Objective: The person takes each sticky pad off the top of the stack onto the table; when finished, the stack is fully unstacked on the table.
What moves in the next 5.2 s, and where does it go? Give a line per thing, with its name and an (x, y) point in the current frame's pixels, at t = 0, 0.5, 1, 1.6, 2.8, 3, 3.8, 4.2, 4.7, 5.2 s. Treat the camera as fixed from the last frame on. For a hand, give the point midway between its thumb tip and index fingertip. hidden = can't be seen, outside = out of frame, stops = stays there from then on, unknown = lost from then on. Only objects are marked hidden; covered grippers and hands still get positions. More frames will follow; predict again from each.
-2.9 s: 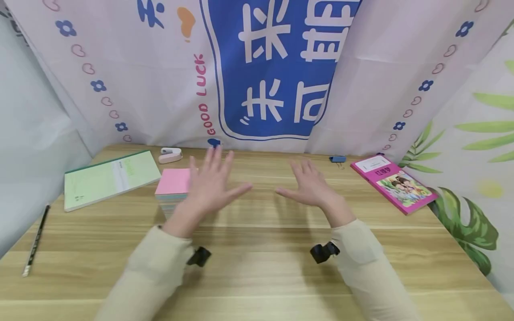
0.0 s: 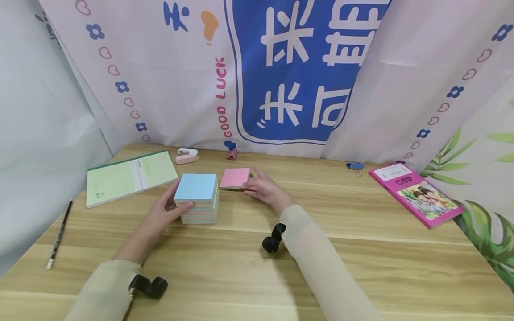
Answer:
blue sticky pad: (196, 187) (196, 187) (197, 187) (228, 184) (262, 178) (261, 178) (266, 180) stops
blue sticky pad: hidden hidden hidden (196, 190) (196, 190) (196, 190) (196, 190) (196, 190) (197, 190) (229, 186)
right hand: (243, 176) (221, 177) (205, 186) (236, 182) (268, 177) (269, 177) (271, 175) (224, 178) (204, 189) (234, 184)

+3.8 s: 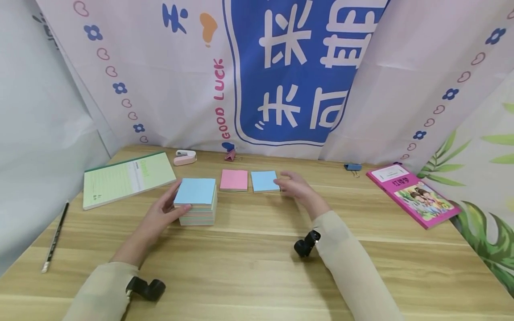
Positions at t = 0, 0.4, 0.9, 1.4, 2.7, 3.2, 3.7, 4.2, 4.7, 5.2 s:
blue sticky pad: (195, 191) (195, 191) (195, 191) (227, 187) (295, 180) stops
yellow sticky pad: hidden hidden hidden (195, 194) (195, 194) (195, 194) (195, 194) (196, 194) (215, 193) (272, 184)
right hand: (269, 176) (223, 179) (203, 190) (233, 185) (300, 173) (289, 170) (221, 188) (204, 193) (222, 192) (279, 184)

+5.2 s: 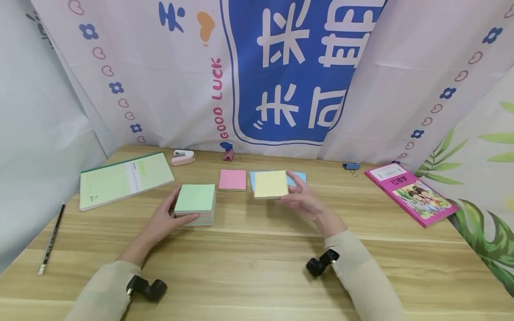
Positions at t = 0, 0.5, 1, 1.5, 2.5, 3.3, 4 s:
yellow sticky pad: (271, 184) (324, 176) (323, 182) stops
green sticky pad: (195, 198) (195, 198) (195, 198) (195, 198) (196, 197) (224, 196) (319, 183)
right hand: (278, 184) (330, 177) (329, 182) (335, 175) (206, 195) (230, 195) (326, 184)

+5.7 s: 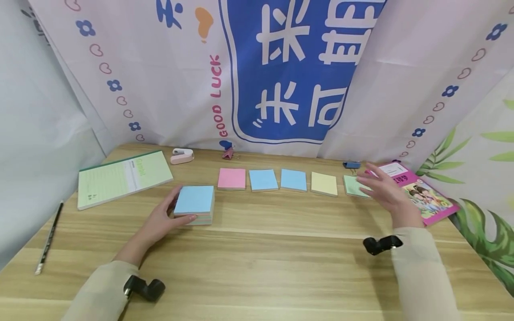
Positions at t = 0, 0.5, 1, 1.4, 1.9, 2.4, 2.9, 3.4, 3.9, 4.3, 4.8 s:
blue sticky pad: (194, 199) (194, 199) (194, 200) (199, 200) (246, 201) (322, 201) (380, 211) (387, 218) stops
right hand: (353, 172) (257, 183) (204, 197) (206, 197) (252, 198) (328, 200) (386, 210) (395, 215) (396, 196) (315, 174) (220, 194)

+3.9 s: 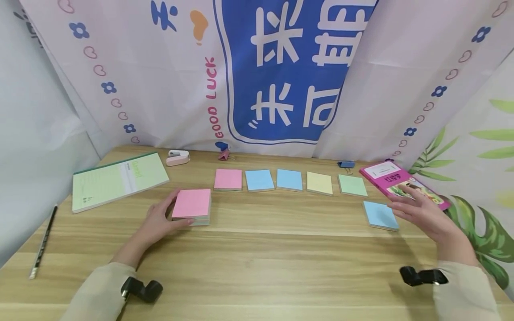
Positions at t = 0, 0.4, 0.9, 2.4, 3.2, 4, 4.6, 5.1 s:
pink sticky pad: (192, 203) (192, 203) (192, 203) (284, 196) (343, 210) stops
right hand: (389, 193) (310, 173) (216, 194) (292, 196) (350, 209) (307, 183) (207, 198) (197, 205)

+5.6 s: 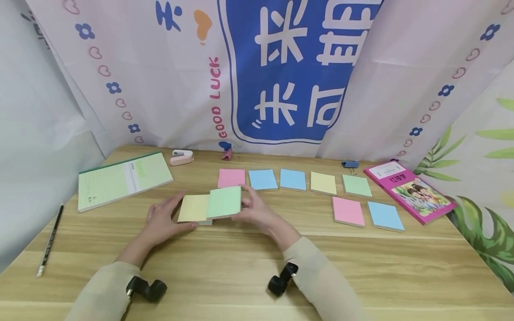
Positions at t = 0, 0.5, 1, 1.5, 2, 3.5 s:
green sticky pad: (224, 202) (286, 199) (302, 206) stops
yellow sticky pad: (194, 208) (194, 208) (194, 208) (194, 208) (194, 208) (227, 203)
right hand: (229, 200) (292, 199) (310, 204) (291, 190) (214, 200) (232, 202)

